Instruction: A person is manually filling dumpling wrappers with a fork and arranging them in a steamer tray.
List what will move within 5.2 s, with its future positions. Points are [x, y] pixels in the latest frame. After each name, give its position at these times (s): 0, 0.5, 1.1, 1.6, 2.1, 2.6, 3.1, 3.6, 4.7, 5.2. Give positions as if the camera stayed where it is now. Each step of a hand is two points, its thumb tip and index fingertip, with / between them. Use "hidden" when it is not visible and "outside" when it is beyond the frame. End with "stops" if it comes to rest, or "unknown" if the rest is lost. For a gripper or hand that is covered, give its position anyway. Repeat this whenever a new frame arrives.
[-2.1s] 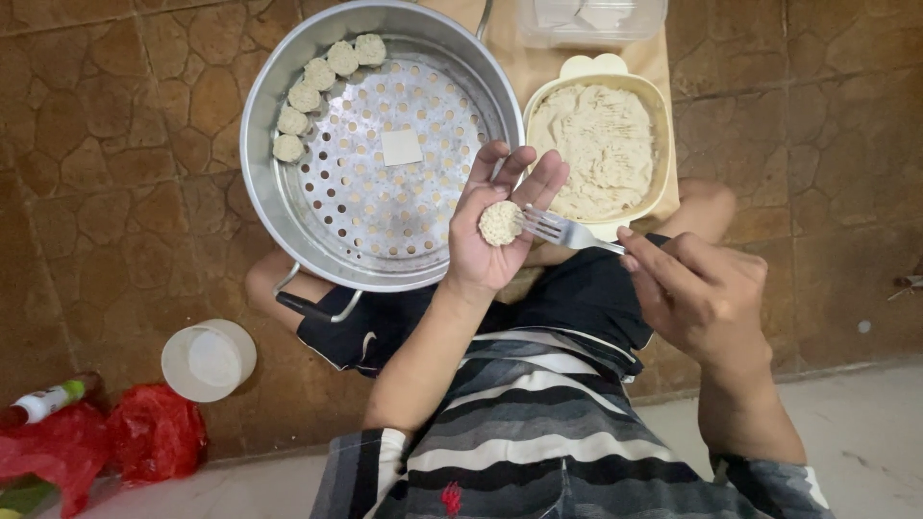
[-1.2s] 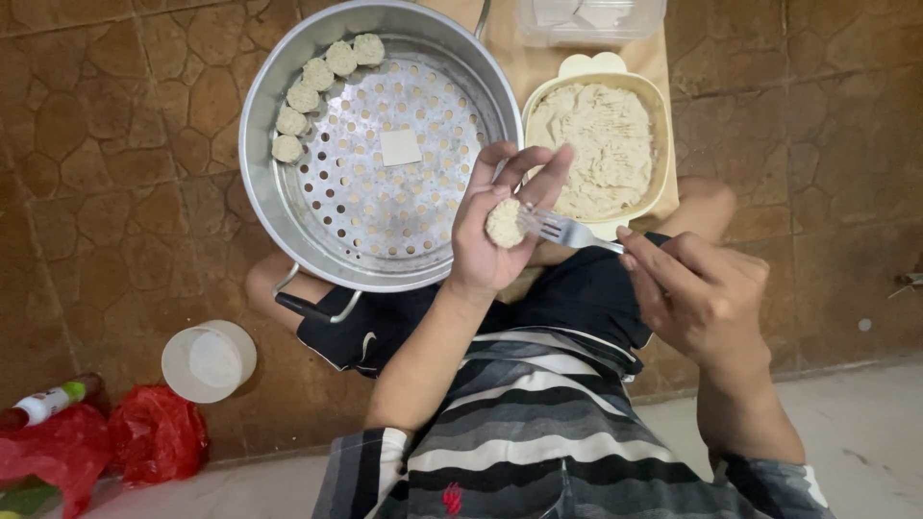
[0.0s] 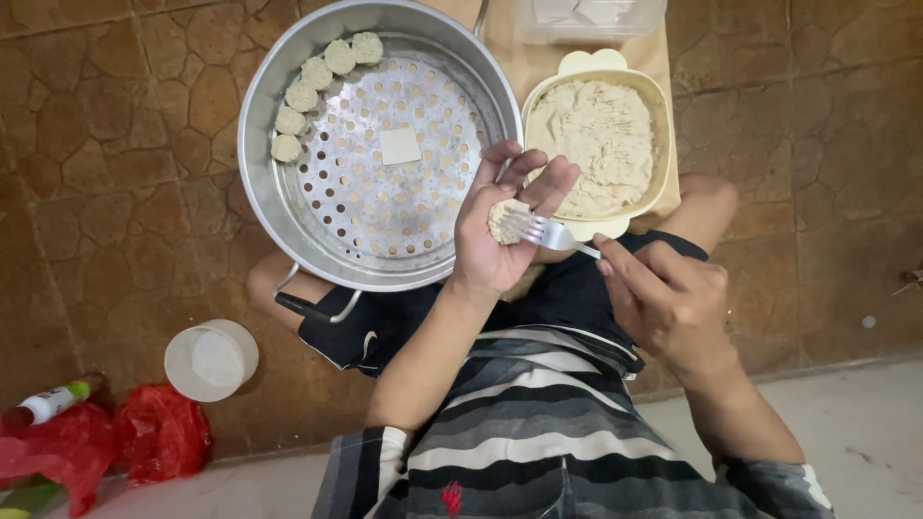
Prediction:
metal fork: [577, 245] [571, 245] [586, 238] [575, 247] [586, 238] [636, 171] [628, 162] stops
round filled dumpling: [508, 221] [505, 222] [504, 219] [504, 223] [501, 221] [473, 210] [447, 202] [401, 194] [374, 45] [375, 40]
left hand: [514, 188]/[511, 147] [506, 186]/[502, 150] [508, 182]/[508, 142] [504, 187]/[497, 154] [500, 185]/[494, 148] [469, 174]/[474, 140] [430, 161]/[440, 126] [354, 154]/[389, 120] [371, 173]/[366, 161] [371, 172]/[365, 161]
right hand: [617, 255]/[601, 239] [606, 259]/[592, 236] [629, 245]/[620, 227] [612, 259]/[598, 237] [624, 255]/[614, 237] [658, 182]/[657, 173] [584, 193]/[608, 156] [390, 210]/[372, 161] [386, 57]/[377, 27] [388, 57]/[382, 26]

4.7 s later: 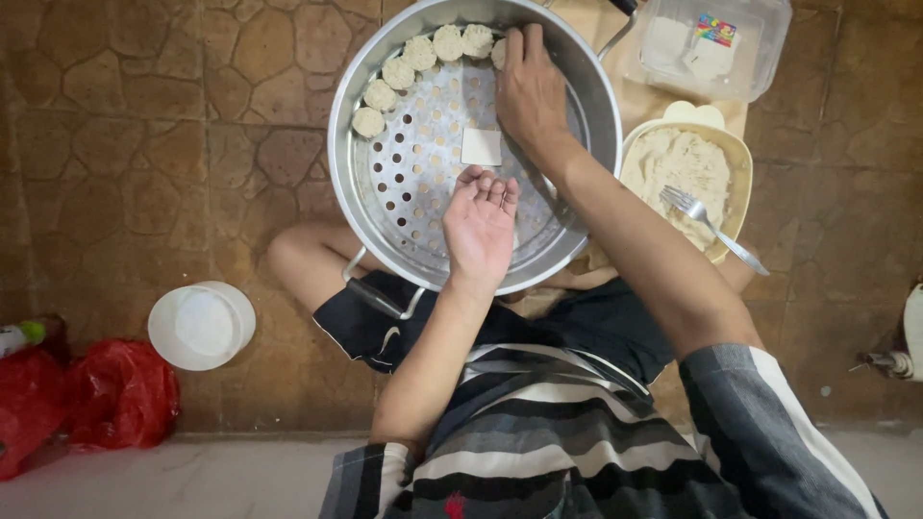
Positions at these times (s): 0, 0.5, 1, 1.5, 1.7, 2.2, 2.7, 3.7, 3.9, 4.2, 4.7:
metal fork: [712, 226] [712, 226] [712, 226] [712, 226] [712, 226] [712, 226] [694, 239] [722, 242] [743, 254] [752, 251] [728, 202]
square dumpling wrapper: [482, 147] [482, 147] [482, 147] [477, 141] [484, 136] [545, 210] [572, 207] [570, 213] stops
left hand: [478, 184]/[475, 170] [478, 183]/[474, 170] [473, 184]/[473, 171] [456, 184]/[456, 177] [453, 183]/[455, 175] [560, 192]/[569, 158] [605, 199]/[621, 169] [598, 202]/[618, 176] stops
right hand: [506, 67]/[512, 37] [508, 67]/[517, 37] [506, 97]/[528, 46] [497, 160]/[498, 139] [505, 136]/[505, 135] [611, 252]/[610, 231] [743, 269]/[774, 247] [779, 246]/[796, 263] [800, 259]/[843, 285] [832, 262]/[827, 295] [802, 213]/[805, 231]

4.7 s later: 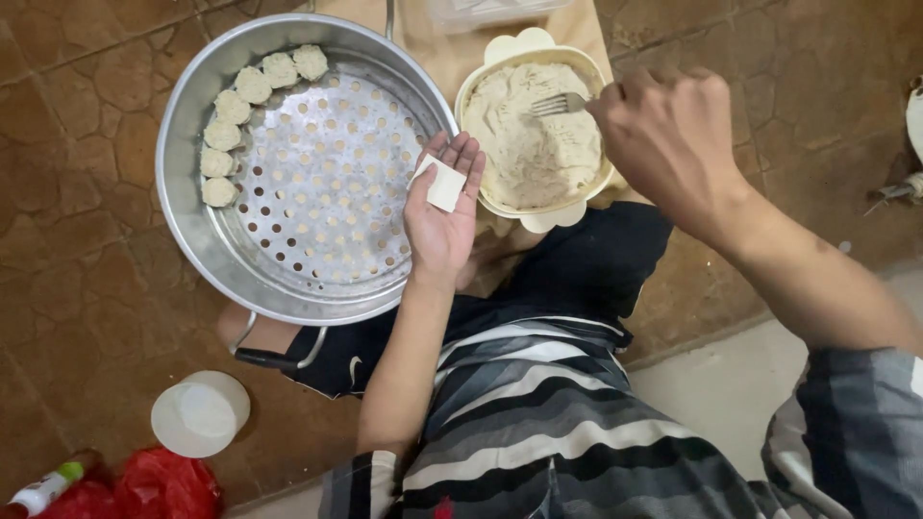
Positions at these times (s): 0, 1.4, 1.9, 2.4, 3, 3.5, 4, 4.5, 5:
metal fork: [583, 102] [556, 124] [565, 122] [605, 140] [604, 145] [602, 145] [602, 140] [603, 139] [608, 146]
left hand: [434, 169]/[446, 135] [439, 168]/[450, 136] [437, 165]/[445, 134] [438, 166]/[448, 133] [437, 165]/[444, 133] [439, 164]/[447, 134] [438, 168]/[449, 136] [445, 177]/[462, 147] [448, 174]/[471, 147]
right hand: [619, 91]/[630, 107] [568, 112]/[609, 129] [590, 120]/[621, 126] [627, 126]/[662, 136] [629, 144]/[634, 149] [629, 147]/[628, 149] [621, 130]/[652, 137] [625, 130]/[656, 136] [631, 135]/[646, 140]

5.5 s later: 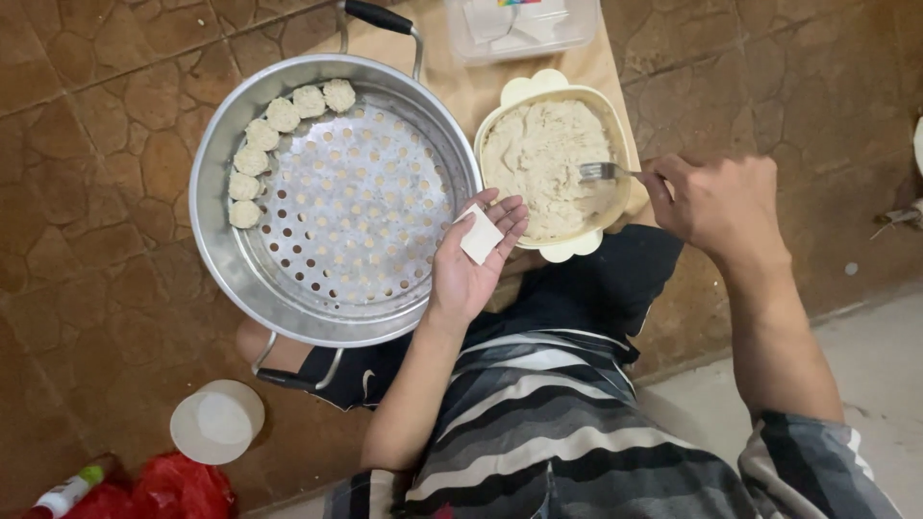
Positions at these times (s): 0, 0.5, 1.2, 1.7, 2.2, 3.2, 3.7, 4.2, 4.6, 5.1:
metal fork: [626, 173] [615, 176] [618, 178] [623, 179] [614, 188] [623, 192] [523, 225] [503, 233] stops
square dumpling wrapper: [477, 234] [478, 234] [478, 232] [477, 233] [477, 233] [474, 228] [465, 235] [450, 244] stops
left hand: [473, 219]/[494, 192] [472, 217]/[498, 191] [473, 216]/[496, 188] [470, 216]/[494, 189] [472, 215]/[493, 187] [455, 205]/[487, 181] [432, 209]/[468, 163] [416, 217]/[452, 175] stops
right hand: [657, 159]/[664, 166] [633, 169]/[649, 173] [638, 168]/[654, 173] [653, 166]/[664, 168] [637, 182]/[648, 181] [639, 187]/[648, 194] [568, 227]/[555, 226] [543, 245]/[530, 233] stops

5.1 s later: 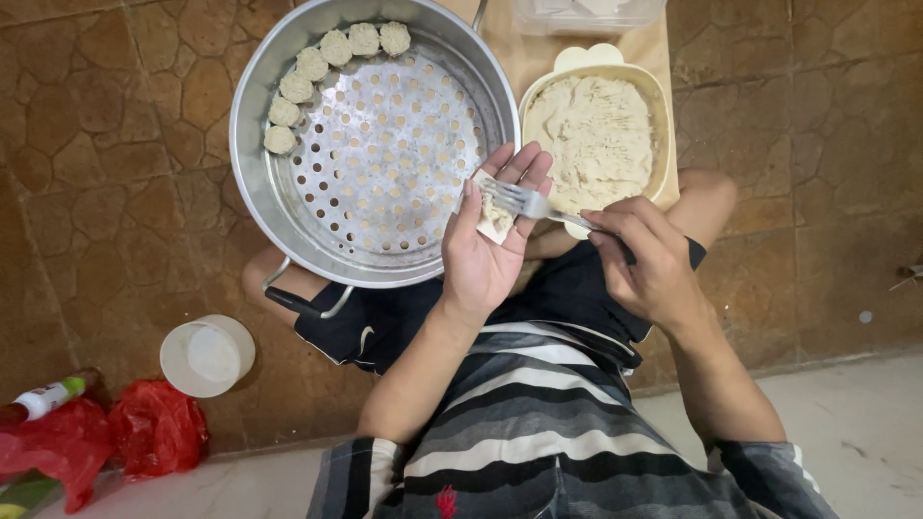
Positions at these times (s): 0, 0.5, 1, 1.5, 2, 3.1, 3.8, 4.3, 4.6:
metal fork: [554, 213] [583, 220] [570, 235] [564, 236] [572, 240] [560, 243] [574, 237] [570, 229] [572, 226]
left hand: [471, 181]/[509, 145] [455, 178]/[489, 142] [449, 181]/[477, 144] [470, 187]/[492, 148] [471, 188]/[485, 144] [466, 192]/[490, 152] [468, 195]/[485, 150] [463, 191]/[506, 145] [467, 196]/[510, 146]
right hand: [593, 225]/[584, 213] [640, 238]/[614, 223] [645, 252]/[608, 229] [631, 245]/[589, 224] [639, 247]/[602, 232] [629, 254]/[587, 236] [639, 245]/[604, 231] [628, 241]/[596, 226] [633, 240]/[600, 222]

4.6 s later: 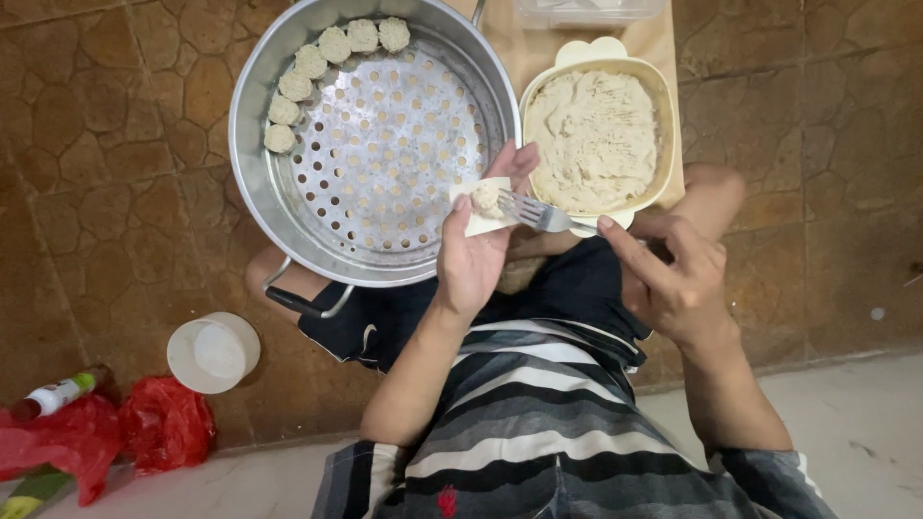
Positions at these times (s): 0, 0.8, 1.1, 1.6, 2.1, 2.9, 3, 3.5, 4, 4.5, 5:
metal fork: [573, 223] [584, 215] [598, 205] [604, 211] [595, 224] [591, 222] [586, 224] [588, 223] [586, 222] [604, 216] [589, 228]
square dumpling wrapper: [485, 206] [501, 201] [503, 199] [501, 196] [502, 199] [507, 204] [510, 205] [512, 206] [509, 205] [499, 197] [497, 195]
left hand: [466, 194]/[510, 142] [489, 196]/[519, 164] [490, 196]/[517, 155] [487, 193]/[509, 152] [488, 195]/[505, 154] [498, 216]/[522, 162] [493, 197]/[528, 166] [496, 204]/[532, 168] [499, 208]/[532, 166] [487, 191]/[516, 157] [485, 194]/[511, 153]
right hand: [635, 237]/[601, 219] [656, 219]/[615, 212] [657, 222]/[631, 204] [670, 227]/[637, 207] [659, 240]/[632, 217] [658, 238]/[626, 214] [659, 238]/[626, 214] [660, 240]/[626, 215] [654, 230]/[623, 209] [655, 228]/[636, 211] [655, 245]/[621, 220]

